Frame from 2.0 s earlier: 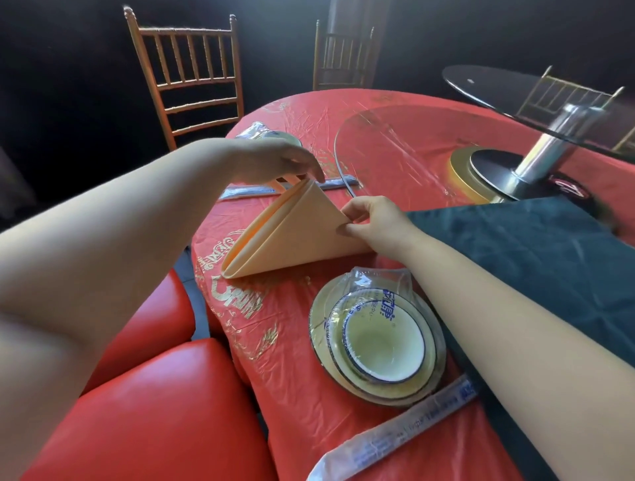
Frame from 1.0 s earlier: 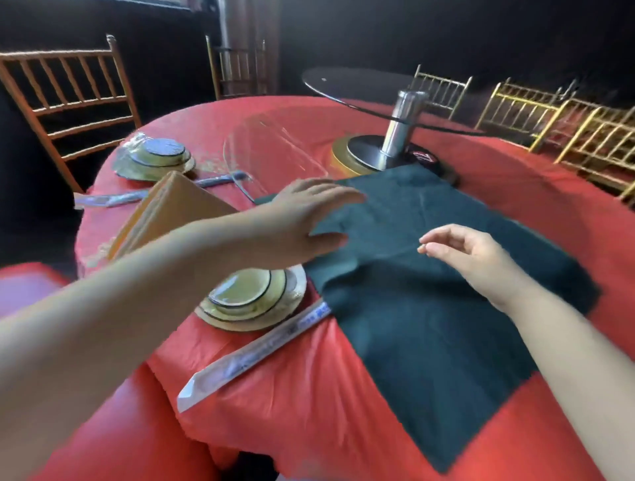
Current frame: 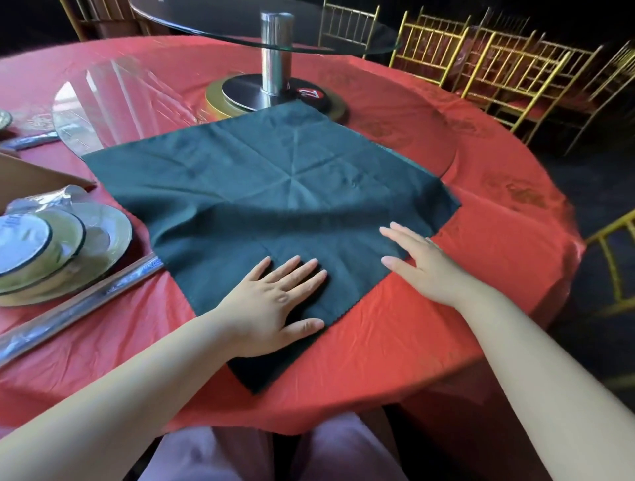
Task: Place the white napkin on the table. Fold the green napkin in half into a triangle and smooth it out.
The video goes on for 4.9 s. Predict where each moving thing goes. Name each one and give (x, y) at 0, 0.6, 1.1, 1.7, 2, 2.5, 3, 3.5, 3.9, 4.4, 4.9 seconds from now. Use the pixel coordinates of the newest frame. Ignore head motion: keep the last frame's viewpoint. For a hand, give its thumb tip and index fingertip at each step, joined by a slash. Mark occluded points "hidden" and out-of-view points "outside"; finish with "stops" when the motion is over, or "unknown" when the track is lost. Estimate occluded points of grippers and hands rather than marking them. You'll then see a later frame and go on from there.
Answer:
dark green napkin: (278, 208) (280, 215) (296, 204) (355, 228) (348, 227) (330, 215) (294, 190) (280, 184) (279, 191) (342, 228) (335, 270)
left hand: (322, 320)/(328, 263) (329, 314)/(329, 268) (331, 316)/(337, 264) (315, 328)/(336, 278) (336, 314)/(319, 269) (355, 289)/(338, 296) (268, 233)/(257, 245) (261, 257)/(239, 219) (304, 280)/(298, 244) (270, 296)/(298, 288) (266, 350)/(278, 330)
right hand: (383, 259)/(377, 228) (427, 192)/(450, 187) (451, 185)/(451, 185) (515, 257)/(524, 230) (509, 242)/(503, 240) (510, 136)/(508, 135) (326, 118)/(339, 79) (351, 194)/(350, 180) (368, 210)/(353, 188) (421, 282)/(410, 273) (400, 243)/(397, 226)

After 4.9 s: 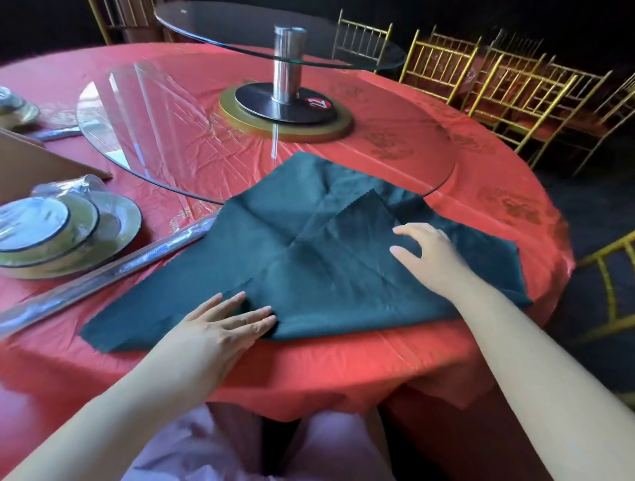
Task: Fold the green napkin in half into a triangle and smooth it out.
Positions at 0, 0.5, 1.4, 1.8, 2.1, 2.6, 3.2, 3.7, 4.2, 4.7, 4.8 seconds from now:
dark green napkin: (322, 260) (318, 264) (304, 237) (307, 229) stops
left hand: (256, 333)/(271, 319) (264, 340)/(269, 314) (243, 280)/(250, 246) (210, 280)/(205, 265) (210, 295)/(207, 271) (173, 308)/(192, 277) (180, 300)/(182, 281) (178, 296)/(171, 250) (182, 292)/(172, 251) (298, 260)/(276, 225) (300, 262)/(277, 226)
right hand: (392, 246)/(391, 230) (372, 206)/(379, 199) (298, 187)/(309, 172) (291, 183)/(305, 168) (292, 187)/(307, 172) (289, 184)/(304, 169) (298, 178)/(309, 165) (190, 293)/(181, 252) (254, 280)/(247, 245) (270, 285)/(261, 240) (278, 281)/(270, 238)

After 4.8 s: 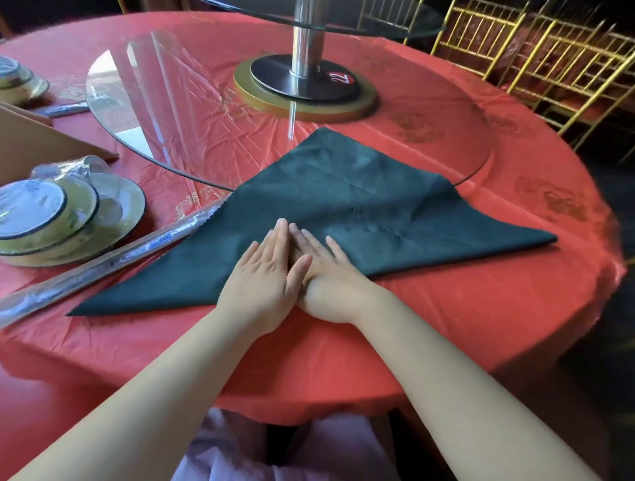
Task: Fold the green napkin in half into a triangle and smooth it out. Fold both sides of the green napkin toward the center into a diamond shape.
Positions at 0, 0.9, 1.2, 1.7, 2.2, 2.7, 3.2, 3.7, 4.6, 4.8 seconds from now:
dark green napkin: (327, 210) (327, 210) (327, 210) (327, 210) (329, 218) (335, 220) (352, 238) (362, 266) (331, 255) (327, 255)
left hand: (309, 261)/(286, 217) (404, 281)/(385, 235) (405, 289)/(399, 244) (407, 293)/(400, 245) (428, 263)/(425, 252) (447, 257)/(433, 265) (460, 284)/(453, 287) (478, 314)/(472, 318) (423, 325)/(389, 262) (408, 322)/(372, 271)
right hand: (286, 277)/(278, 230) (437, 253)/(432, 222) (483, 245)/(475, 221) (525, 240)/(522, 219) (514, 254)/(506, 241) (520, 239)/(513, 234) (557, 290)/(553, 276) (611, 214)/(620, 210) (391, 180)/(400, 161) (386, 176)/(400, 157)

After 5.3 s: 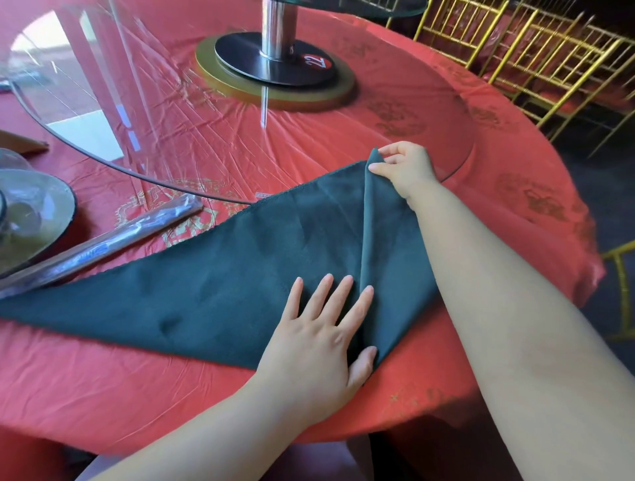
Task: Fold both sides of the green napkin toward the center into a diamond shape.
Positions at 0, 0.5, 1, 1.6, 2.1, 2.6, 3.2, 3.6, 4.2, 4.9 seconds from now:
dark green napkin: (293, 263) (290, 261) (296, 266) (296, 266) (296, 266) (296, 266) (293, 267) (310, 259) (343, 258) (354, 249)
left hand: (370, 350)/(361, 293) (377, 352)/(360, 297) (386, 353)/(369, 281) (385, 353)/(373, 279) (387, 352)/(373, 278) (265, 357)/(278, 311) (185, 356)/(199, 340) (118, 283)/(135, 273) (309, 194)/(295, 181) (346, 183)/(348, 138)
right hand: (368, 168)/(376, 156) (366, 167)/(373, 156) (373, 307)/(360, 260) (424, 281)/(418, 244) (464, 254)/(459, 225) (280, 382)/(281, 331) (264, 358)/(267, 351) (264, 356)/(267, 354) (291, 358)/(310, 339) (341, 334)/(345, 319)

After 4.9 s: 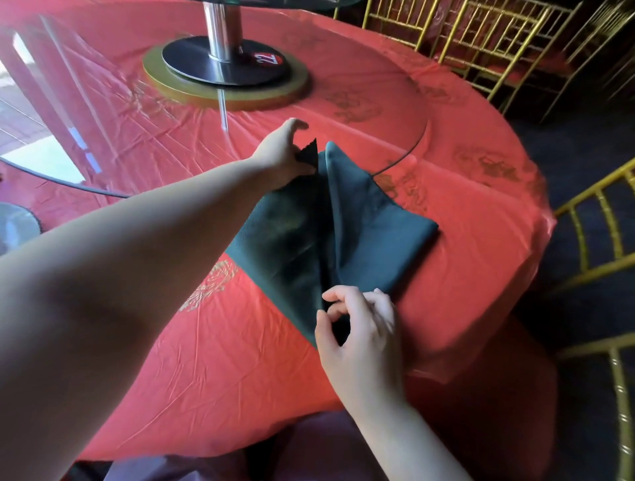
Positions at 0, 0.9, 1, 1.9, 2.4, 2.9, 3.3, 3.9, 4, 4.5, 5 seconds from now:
left hand: (311, 172)/(306, 128) (321, 162)/(306, 127) (322, 152)/(305, 123) (333, 320)/(331, 253) (335, 317)/(335, 252) (339, 316)/(328, 255) (328, 306)/(330, 255) (223, 225)/(228, 173) (220, 229)/(232, 171) (333, 330)/(341, 263) (336, 325)/(358, 277)
right hand: (323, 311)/(325, 297) (331, 308)/(333, 303) (330, 308)/(334, 303) (334, 298)/(343, 295) (350, 342)/(357, 310) (347, 329)/(354, 336) (327, 349)/(320, 318) (327, 344)/(316, 330) (332, 340)/(321, 318) (354, 342)/(359, 353) (342, 336)/(343, 344)

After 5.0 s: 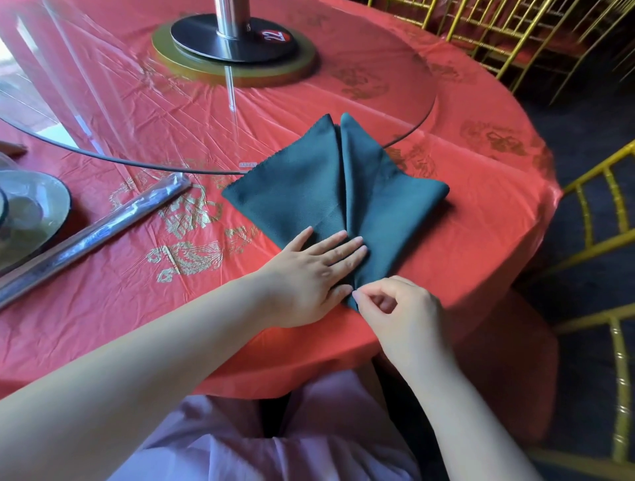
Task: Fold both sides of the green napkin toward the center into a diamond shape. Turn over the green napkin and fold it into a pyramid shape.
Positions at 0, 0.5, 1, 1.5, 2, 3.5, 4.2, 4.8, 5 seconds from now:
dark green napkin: (339, 198) (342, 200) (342, 200) (342, 200) (345, 202) (283, 272) (286, 299) (287, 305) (284, 307)
left hand: (350, 281)/(370, 241) (374, 295)/(364, 240) (369, 299)/(365, 241) (332, 293)/(337, 258) (339, 282)/(344, 261) (246, 98)/(252, 121) (271, 197)/(261, 202) (279, 223)/(281, 186) (281, 227)/(286, 190)
right hand: (355, 294)/(356, 301) (368, 283)/(364, 232) (415, 222)/(409, 194) (380, 291)/(366, 270) (369, 264)/(353, 265) (290, 121)/(270, 122) (342, 236)/(349, 241) (341, 231)/(343, 217) (344, 229)/(344, 208)

